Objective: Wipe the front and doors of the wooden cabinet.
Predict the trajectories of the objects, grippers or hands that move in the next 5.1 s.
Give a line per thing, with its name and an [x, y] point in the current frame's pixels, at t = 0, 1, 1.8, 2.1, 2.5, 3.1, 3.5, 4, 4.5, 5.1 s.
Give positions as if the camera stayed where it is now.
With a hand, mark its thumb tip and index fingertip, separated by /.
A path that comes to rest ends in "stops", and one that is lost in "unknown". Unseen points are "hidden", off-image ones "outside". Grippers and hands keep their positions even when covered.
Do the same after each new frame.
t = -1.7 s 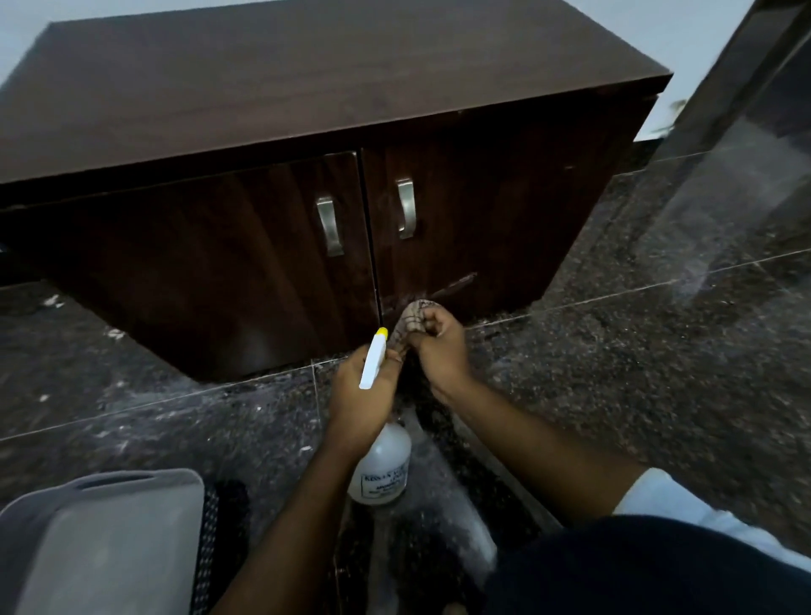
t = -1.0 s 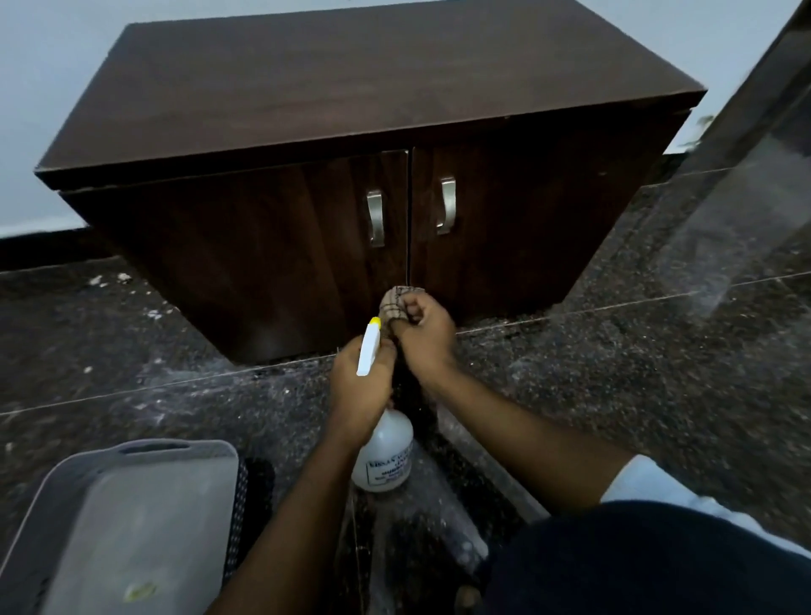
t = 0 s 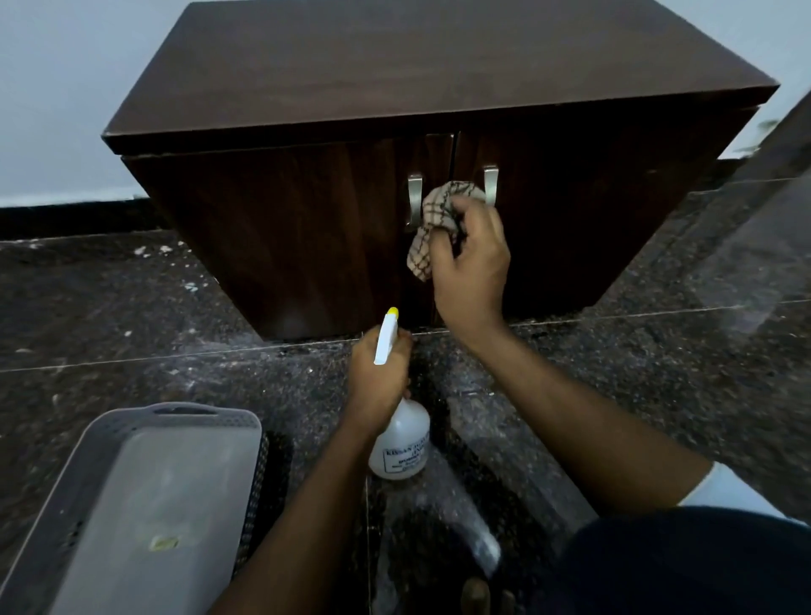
white spray bottle with yellow nozzle: [398, 416] [396, 378] [381, 362] [401, 381] [432, 386] [439, 364] [449, 350] [433, 353] [408, 363] [416, 372]
beige checkered cloth: [440, 222] [691, 29] [565, 87] [741, 68] [678, 206] [614, 282] [633, 185] [586, 173] [498, 229] [519, 237]
left hand: [402, 333]/[402, 354] [400, 282]/[412, 287] [375, 245]/[387, 253] [406, 263]/[415, 266] [454, 274]/[463, 278] [465, 278]/[472, 283] [474, 268]/[482, 272] [449, 271]/[457, 275] [414, 277]/[422, 279] [423, 279]/[432, 282]
right hand: [448, 228]/[453, 204] [659, 69]/[671, 47] [564, 131]/[539, 55] [732, 138]/[749, 51] [665, 220]/[677, 196] [608, 285]/[607, 260] [595, 234]/[638, 174] [551, 221]/[568, 149] [508, 243]/[506, 203] [516, 212]/[491, 202]

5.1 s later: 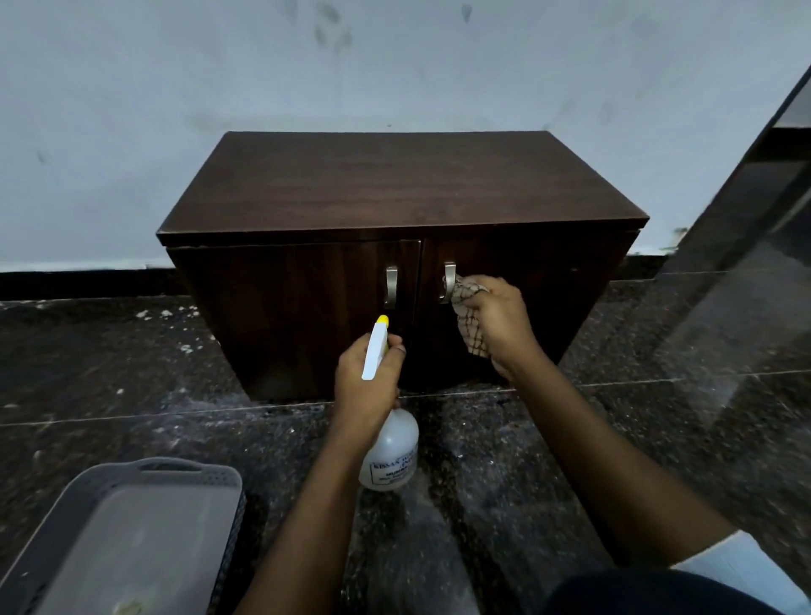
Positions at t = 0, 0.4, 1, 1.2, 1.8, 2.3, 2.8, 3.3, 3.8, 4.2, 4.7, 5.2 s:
white spray bottle with yellow nozzle: [387, 424] [378, 423] [351, 434] [358, 438] [356, 430] [355, 431] [341, 438] [341, 436] [341, 423] [338, 405] [215, 385] [268, 373]
beige checkered cloth: [470, 313] [467, 312] [400, 296] [400, 319] [404, 328] [398, 330] [398, 261] [397, 261] [456, 255] [412, 252] [227, 254] [382, 312]
left hand: [395, 345]/[402, 347] [385, 345]/[391, 348] [357, 351]/[363, 354] [364, 357]/[369, 359] [358, 352]/[364, 354] [359, 350]/[365, 352] [349, 352]/[354, 353] [346, 349]/[351, 351] [346, 334]/[352, 336] [333, 318]/[338, 319] [179, 308]/[188, 311] [262, 290]/[267, 291]
right hand: [468, 294]/[448, 286] [463, 294]/[451, 300] [405, 317]/[401, 274] [413, 327]/[402, 290] [406, 299]/[384, 294] [405, 314]/[391, 310] [409, 296]/[396, 247] [431, 287]/[418, 239] [453, 286]/[441, 250] [392, 284]/[375, 250] [190, 279]/[200, 270] [375, 286]/[350, 284]

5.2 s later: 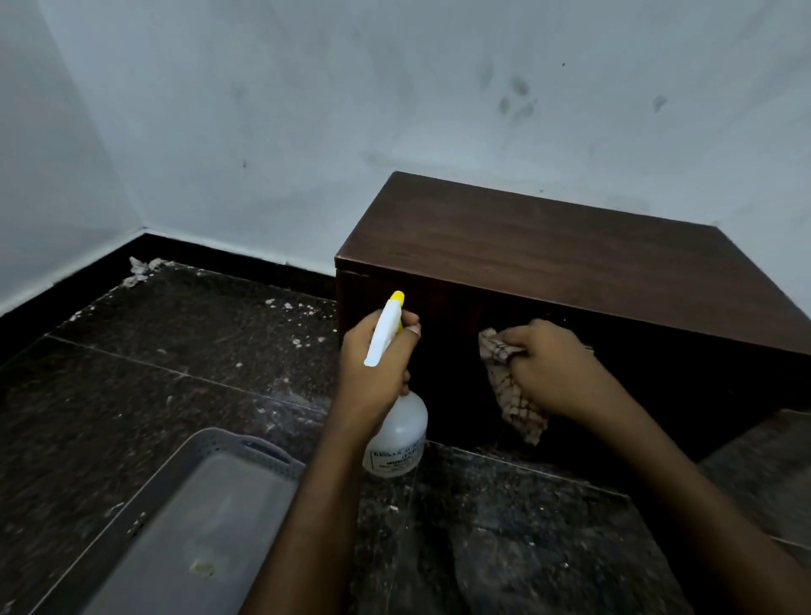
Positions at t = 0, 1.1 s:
white spray bottle with yellow nozzle: [394, 408] [124, 556]
beige checkered cloth: [513, 383] [234, 498]
left hand: [409, 330]/[413, 333] [129, 487]/[110, 484]
right hand: [514, 356]/[486, 345] [232, 474]/[226, 482]

